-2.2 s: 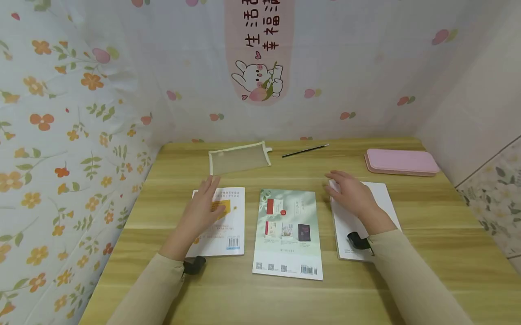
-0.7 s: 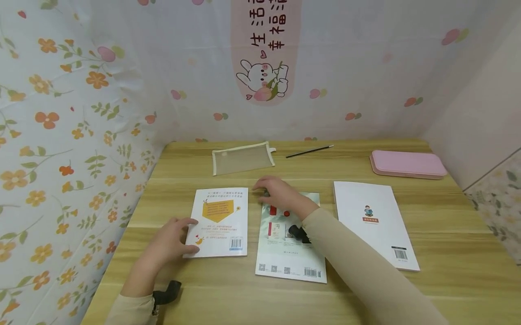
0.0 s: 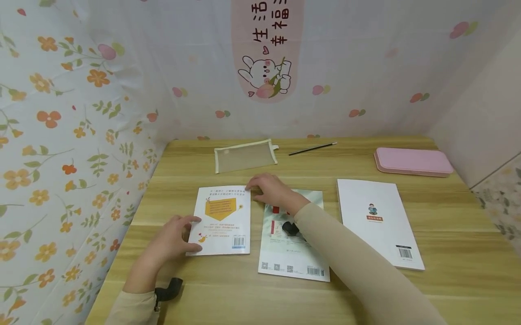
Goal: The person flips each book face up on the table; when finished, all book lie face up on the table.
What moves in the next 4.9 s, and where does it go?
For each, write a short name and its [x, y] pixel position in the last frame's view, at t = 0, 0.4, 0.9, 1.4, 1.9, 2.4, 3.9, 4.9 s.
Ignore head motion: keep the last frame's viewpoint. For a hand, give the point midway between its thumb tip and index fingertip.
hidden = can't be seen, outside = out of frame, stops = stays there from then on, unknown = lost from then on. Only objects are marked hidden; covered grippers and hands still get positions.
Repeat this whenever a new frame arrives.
small picture book with an orange bear cover: [221, 218] [221, 218] [221, 219] [220, 215] [218, 193] [208, 188] [220, 219] [219, 219]
left hand: [203, 236] [202, 235] [202, 243] [197, 244] [180, 222] [167, 209] [185, 228] [203, 202]
right hand: [252, 195] [249, 194] [248, 195] [250, 190] [254, 177] [256, 172] [254, 202] [259, 224]

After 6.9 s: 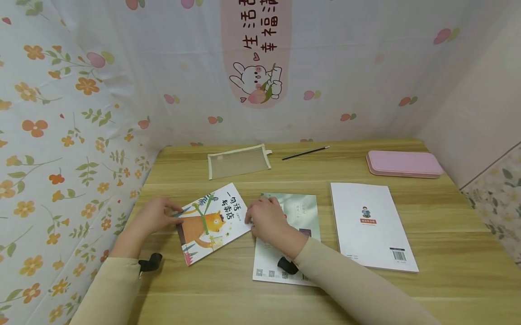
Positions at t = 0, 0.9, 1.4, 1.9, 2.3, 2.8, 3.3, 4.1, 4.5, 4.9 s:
left hand: [185, 218] [177, 240] [181, 250] [188, 253] [208, 234] [238, 240] [259, 255] [262, 262] [262, 262] [264, 271]
right hand: [253, 227] [249, 211] [244, 201] [249, 203] [280, 192] [309, 200] [319, 205] stops

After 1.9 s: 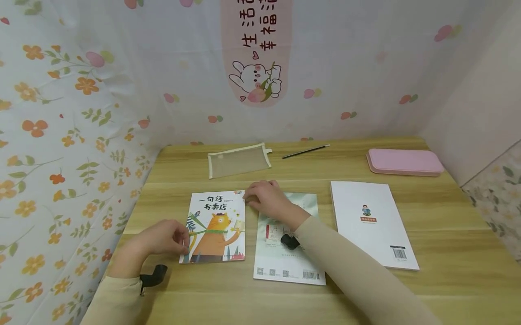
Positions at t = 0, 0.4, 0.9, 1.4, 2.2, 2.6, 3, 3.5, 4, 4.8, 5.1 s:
magazine with a white front and pale green back: [289, 236] [289, 236] [289, 236] [289, 236] [289, 235] [290, 236] [291, 234] [287, 227] [288, 213] [289, 196] [285, 198]
left hand: [188, 251] [208, 233] [238, 239] [259, 254] [262, 260] [262, 261] [264, 270] [259, 261] [249, 242] [242, 219] [239, 217]
right hand: [249, 202] [280, 191] [309, 199] [319, 203] [317, 204] [318, 204] [319, 201] [324, 196] [332, 184] [333, 171] [333, 176]

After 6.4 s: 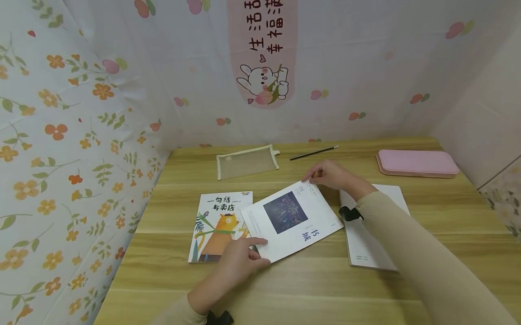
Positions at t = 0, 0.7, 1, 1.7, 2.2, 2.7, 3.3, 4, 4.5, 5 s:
magazine with a white front and pale green back: [291, 219] [291, 222] [292, 221] [291, 220] [295, 225] [299, 227] stops
left hand: [272, 254] [247, 221] [244, 218] [245, 225] [253, 244] [266, 259] [271, 261] [302, 250] [337, 246] [361, 247]
right hand: [309, 181] [327, 207] [337, 225] [336, 216] [335, 206] [331, 198] [329, 194] [381, 195] [406, 202] [407, 201]

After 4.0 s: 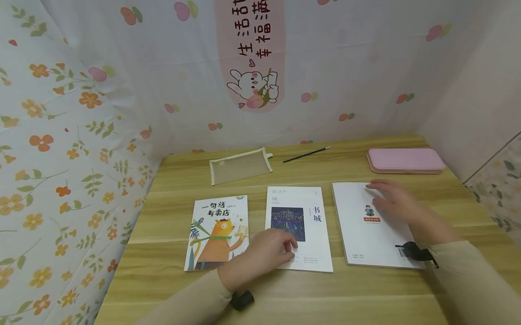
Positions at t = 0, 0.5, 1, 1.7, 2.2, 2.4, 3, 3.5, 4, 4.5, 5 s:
book with a red garden cover and white back: [376, 222] [376, 222] [376, 222] [375, 223] [376, 223] [376, 225] [377, 226] [374, 218] [371, 205] [373, 185] [377, 195]
left hand: [297, 252] [332, 247] [356, 245] [354, 250] [354, 252] [352, 252] [348, 254] [342, 246] [331, 229] [332, 214] [334, 212]
right hand: [373, 194] [397, 199] [398, 198] [395, 199] [396, 197] [397, 197] [407, 202] [412, 195] [416, 182] [420, 170] [420, 175]

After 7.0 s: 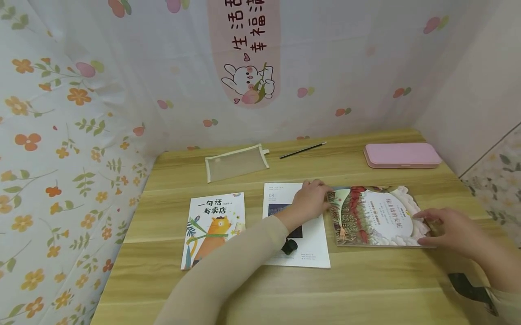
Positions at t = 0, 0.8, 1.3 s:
left hand: [336, 198] [338, 207] [333, 213]
right hand: [421, 231] [430, 233] [431, 219]

